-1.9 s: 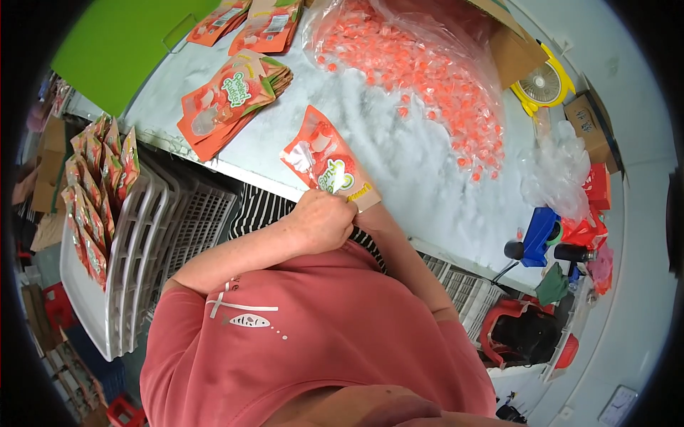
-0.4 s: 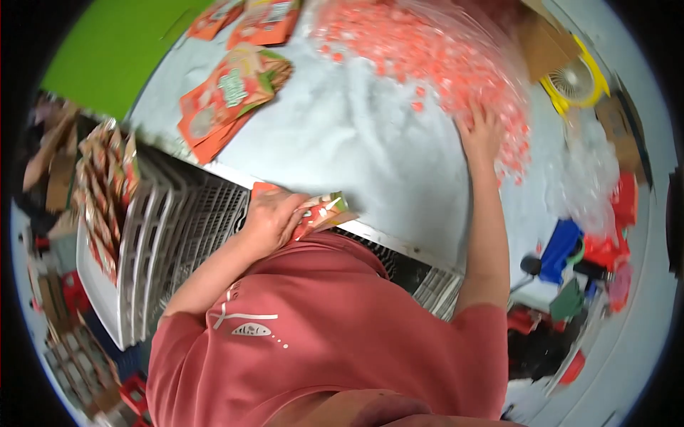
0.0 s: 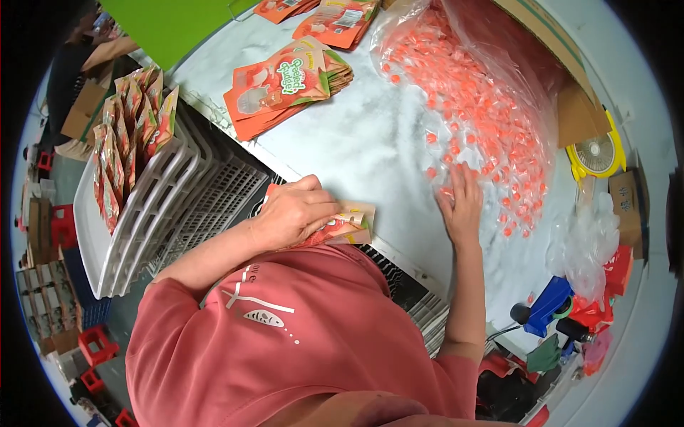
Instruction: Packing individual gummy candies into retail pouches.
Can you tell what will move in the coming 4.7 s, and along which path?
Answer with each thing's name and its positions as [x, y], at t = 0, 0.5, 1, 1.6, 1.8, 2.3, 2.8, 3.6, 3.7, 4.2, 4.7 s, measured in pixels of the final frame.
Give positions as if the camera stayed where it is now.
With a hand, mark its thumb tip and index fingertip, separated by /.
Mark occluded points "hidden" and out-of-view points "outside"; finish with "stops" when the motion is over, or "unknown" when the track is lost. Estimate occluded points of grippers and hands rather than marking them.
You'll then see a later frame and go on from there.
orange gummy retail pouch: [333, 225] [318, 230] [312, 224] [315, 224] [313, 225] [307, 223] [308, 225] [299, 221] stops
wrapped red gummy candy: hidden hidden hidden [426, 189] [382, 174] [318, 136] stops
handful of wrapped red gummies: hidden hidden hidden hidden [410, 160] [395, 173] [389, 174] [356, 147] stops
left hand: [329, 218]/[337, 208] [312, 224]/[321, 217] [296, 219]/[312, 212] [295, 211]/[307, 206] [292, 214]/[305, 208] [288, 215]/[300, 207] stops
right hand: [441, 194]/[455, 169] [443, 206]/[458, 178] [441, 211]/[458, 184] [425, 199]/[438, 177] [396, 184]/[406, 159] [424, 209]/[425, 194] [380, 184]/[390, 162] [424, 148]/[422, 129] [425, 150]/[423, 131] [448, 156]/[449, 139] [404, 201]/[414, 176]

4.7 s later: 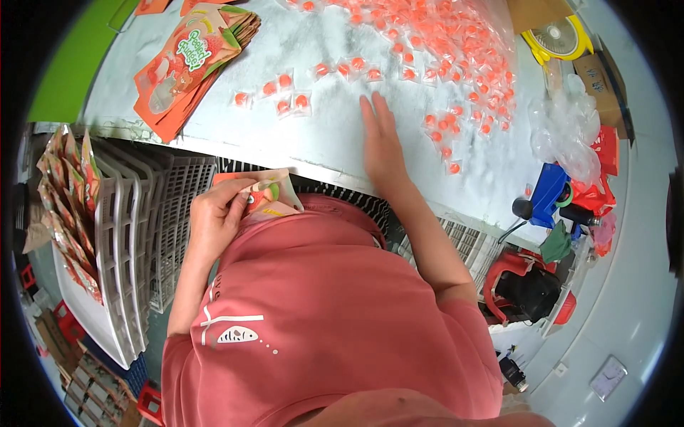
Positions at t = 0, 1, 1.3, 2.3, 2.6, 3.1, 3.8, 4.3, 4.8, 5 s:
handful of wrapped red gummies: [441, 125] [441, 125] [441, 125] [441, 125] [441, 125] [438, 125] [414, 123] [405, 123] [398, 121] [382, 114]
right hand: [364, 127]/[365, 98] [360, 59]/[366, 40] [365, 86]/[365, 68] [367, 81]/[371, 63] [325, 93]/[323, 73] [440, 147]/[443, 127] [435, 132]/[438, 112] [424, 133]/[427, 115] [420, 121]/[429, 99] [365, 135]/[382, 96]

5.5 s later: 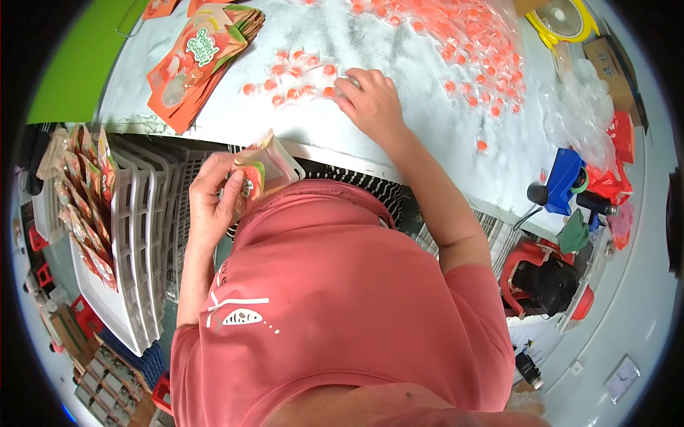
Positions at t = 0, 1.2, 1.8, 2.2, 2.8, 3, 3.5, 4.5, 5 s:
orange gummy retail pouch: [260, 175] [306, 126] [307, 126] [304, 129] [211, 130] [193, 138] [219, 136] [292, 112] [293, 109]
handful of wrapped red gummies: [348, 85] [343, 60] [360, 63] hidden hidden hidden hidden hidden hidden
handful of wrapped red gummies: [293, 78] [293, 78] [293, 78] [293, 78] [293, 78] [285, 88] [290, 84] [331, 68] [334, 66]
left hand: [241, 172]/[245, 164] [301, 104]/[305, 92] [305, 106]/[308, 92] [307, 109]/[311, 96] [187, 139]/[192, 130] [172, 151]/[176, 140] [200, 138]/[203, 127] [286, 97]/[288, 82] [289, 96]/[291, 80]
right hand: [338, 100]/[337, 84] [353, 47]/[339, 52] [341, 52]/[337, 42] [348, 45]/[326, 36] [286, 93]/[291, 50] [275, 111]/[270, 69] [292, 89]/[291, 83] [334, 83]/[335, 72] [325, 44]/[325, 56]

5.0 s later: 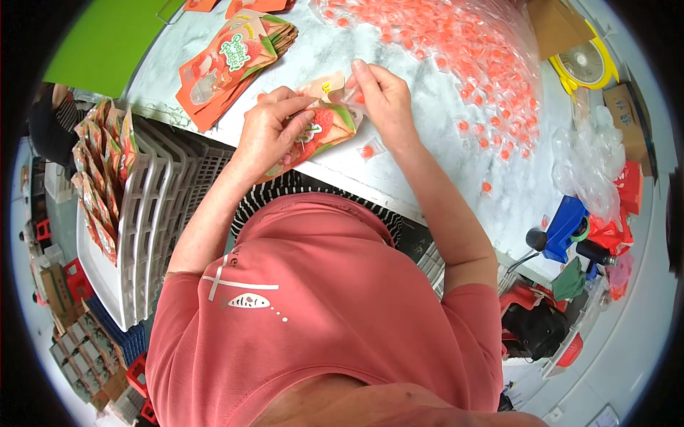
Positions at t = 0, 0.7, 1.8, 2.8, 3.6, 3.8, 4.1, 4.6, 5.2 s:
orange gummy retail pouch: [312, 129] [307, 134] [236, 114] [208, 133] [207, 138] [222, 136] [242, 138] [254, 146] [266, 150]
wrapped red gummy candy: [262, 97] [262, 97] [262, 97] [262, 97] [276, 100] [299, 101] [271, 92] hidden hidden
left hand: [310, 116]/[314, 100] [306, 119]/[308, 107] [210, 124]/[212, 114] [186, 143]/[187, 135] [189, 149]/[190, 138] [205, 141]/[203, 129] [226, 139]/[224, 124] [244, 143]/[243, 126] [256, 143]/[256, 126]
right hand: [350, 71]/[349, 82] [348, 79]/[347, 74] [329, 144]/[338, 90] [335, 115]/[337, 100] [286, 98]/[291, 91] [313, 100]/[316, 92] [315, 91]/[319, 81] [281, 120]/[291, 100] [276, 95]/[278, 90]

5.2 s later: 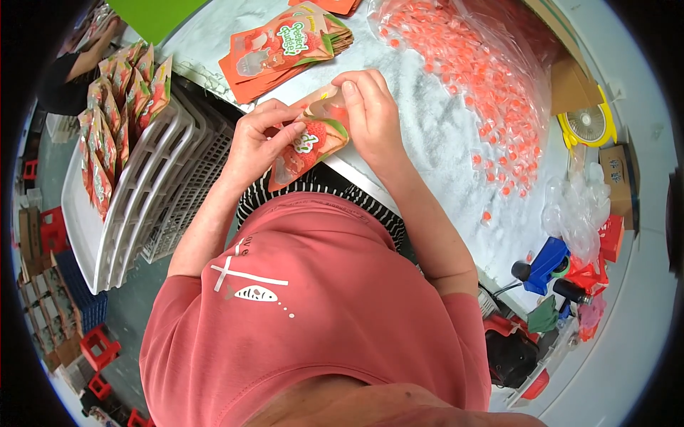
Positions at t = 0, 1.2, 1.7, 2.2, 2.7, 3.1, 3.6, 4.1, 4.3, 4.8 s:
orange gummy retail pouch: [309, 137] [319, 137] [320, 143] [328, 141] [321, 144] [321, 143] [325, 145] [326, 152] stops
left hand: [302, 127]/[305, 112] [292, 109]/[294, 88] [308, 123]/[316, 122] [310, 124]/[321, 120] [304, 127]/[315, 127] [302, 125]/[313, 124] [303, 127]/[314, 126] [313, 136]/[323, 134] [309, 135]/[320, 133] [307, 135]/[317, 134]
right hand: [341, 87]/[342, 85] [338, 147]/[336, 137] [334, 165]/[339, 141] [333, 167]/[339, 133] [336, 171]/[344, 150] [345, 171]/[347, 147] [358, 157]/[363, 147] [358, 159]/[364, 155] [357, 162]/[363, 157] [355, 166]/[363, 163]

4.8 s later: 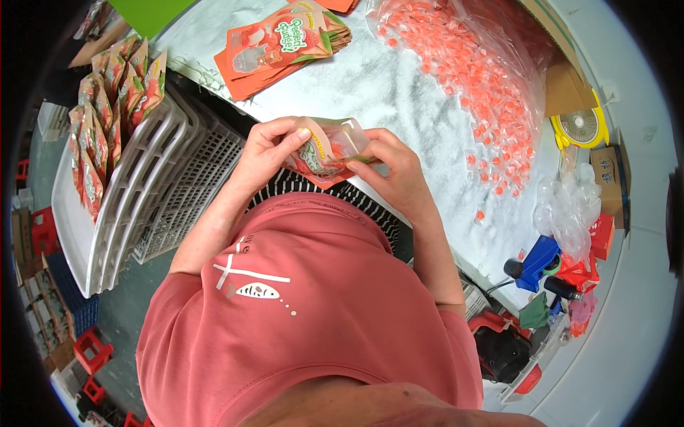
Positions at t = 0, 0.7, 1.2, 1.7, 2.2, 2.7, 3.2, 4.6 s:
left hand: [306, 133]/[316, 132] [308, 134]/[318, 131] [309, 134]/[318, 131] [311, 134]/[320, 133] [309, 130]/[319, 132] [307, 120]/[315, 120] [320, 132]/[325, 131] [324, 145]/[325, 143]
right hand: [354, 165]/[362, 162] [348, 169]/[355, 160] [349, 166]/[354, 159] [350, 166]/[355, 158] [351, 164]/[356, 158] [357, 152]/[364, 151] [364, 151]/[370, 132] [355, 158]/[362, 157]

